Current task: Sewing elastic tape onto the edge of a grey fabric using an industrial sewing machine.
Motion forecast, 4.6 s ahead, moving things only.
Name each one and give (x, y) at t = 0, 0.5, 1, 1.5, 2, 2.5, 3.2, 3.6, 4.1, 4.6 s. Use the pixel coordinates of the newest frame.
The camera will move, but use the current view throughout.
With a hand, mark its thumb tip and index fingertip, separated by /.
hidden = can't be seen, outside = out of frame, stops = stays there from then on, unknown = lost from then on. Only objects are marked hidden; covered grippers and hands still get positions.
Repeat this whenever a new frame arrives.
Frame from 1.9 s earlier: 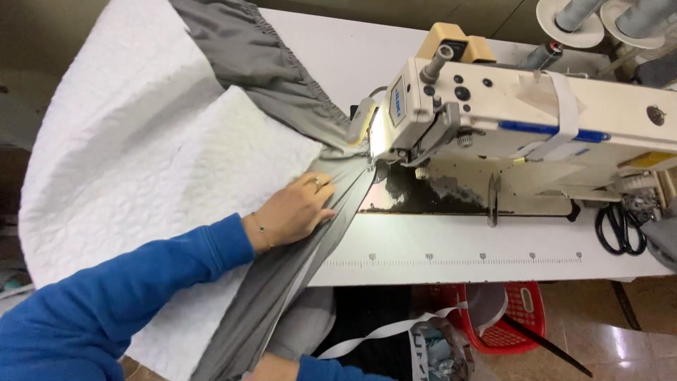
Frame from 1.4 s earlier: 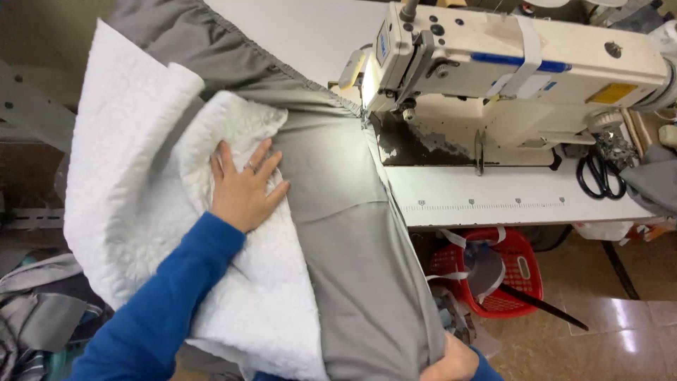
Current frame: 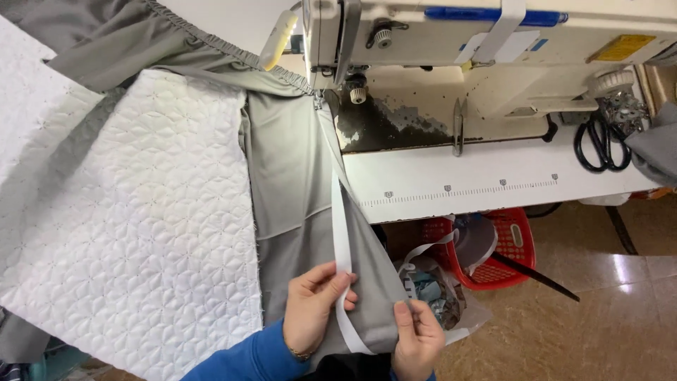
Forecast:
white quilted cover with grey fabric skirt: (206, 201) (212, 206) (210, 209) (206, 209) (197, 189) (207, 196) (212, 191) (206, 191) (162, 179) (177, 105)
white elastic tape: (342, 238) (365, 279) (369, 322) outside (364, 278) hidden hidden hidden (399, 247) hidden
left hand: (345, 275)/(348, 267) (379, 321)/(375, 332) (371, 350)/(383, 351) (452, 306)/(451, 299) (324, 179)/(332, 173) (380, 304)/(371, 301) (360, 314)/(367, 314) (369, 323)/(362, 324) (297, 78)/(277, 56) (297, 47)/(308, 52)
right hand: (395, 302)/(390, 310) (413, 315)/(401, 310) (377, 313)/(370, 317) (384, 318)/(387, 335) (378, 331)/(382, 311) (379, 334)/(367, 311) (363, 348)/(364, 349) (376, 277)/(369, 258) (353, 284)/(344, 284) (330, 264)/(319, 266)

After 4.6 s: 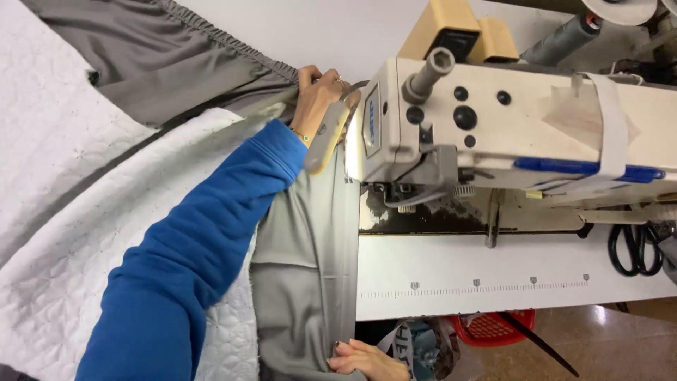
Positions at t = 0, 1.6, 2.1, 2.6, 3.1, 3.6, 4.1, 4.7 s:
white quilted cover with grey fabric skirt: (196, 169) (166, 190) (212, 208) (193, 273) (193, 277) (225, 342) (221, 351) (210, 354)
white elastic tape: hidden hidden (374, 203) (384, 317) (336, 317) (363, 323) outside (383, 350)
left hand: (331, 102)/(343, 109) (147, 204)/(102, 137) outside (60, 199)/outside outside/(358, 375) outside/(367, 377) outside (359, 328)/(372, 325)

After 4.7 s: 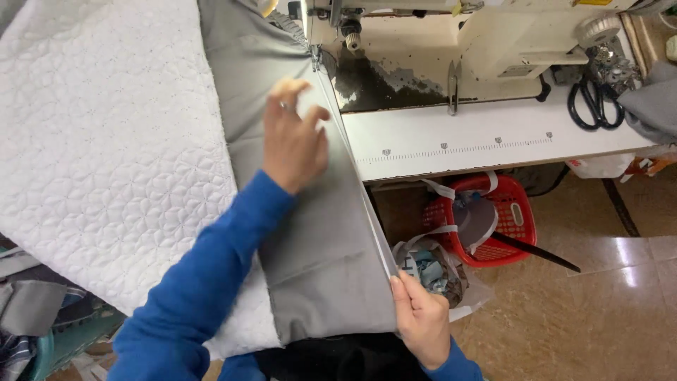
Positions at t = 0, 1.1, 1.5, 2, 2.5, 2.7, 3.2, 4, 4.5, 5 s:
white quilted cover with grey fabric skirt: (206, 175) (214, 155) (200, 153) (170, 114) (171, 56) (180, 35) (180, 15) (158, 27) (166, 109) (187, 125)
white elastic tape: (378, 238) hidden hidden hidden hidden hidden hidden (344, 177) (363, 167) (377, 194)
left hand: (332, 157)/(342, 150) (369, 274)/(371, 271) (369, 281)/(362, 283) (279, 25)/(273, 13) outside/(305, 10) outside outside outside outside outside
right hand: (395, 284)/(397, 285) (377, 293)/(389, 297) (399, 254)/(383, 249) (353, 245)/(340, 245) (336, 257)/(319, 244) (331, 234)/(324, 233) (314, 103)/(314, 125) (313, 134)/(324, 99) (293, 218)/(326, 202) (381, 228)/(383, 218)

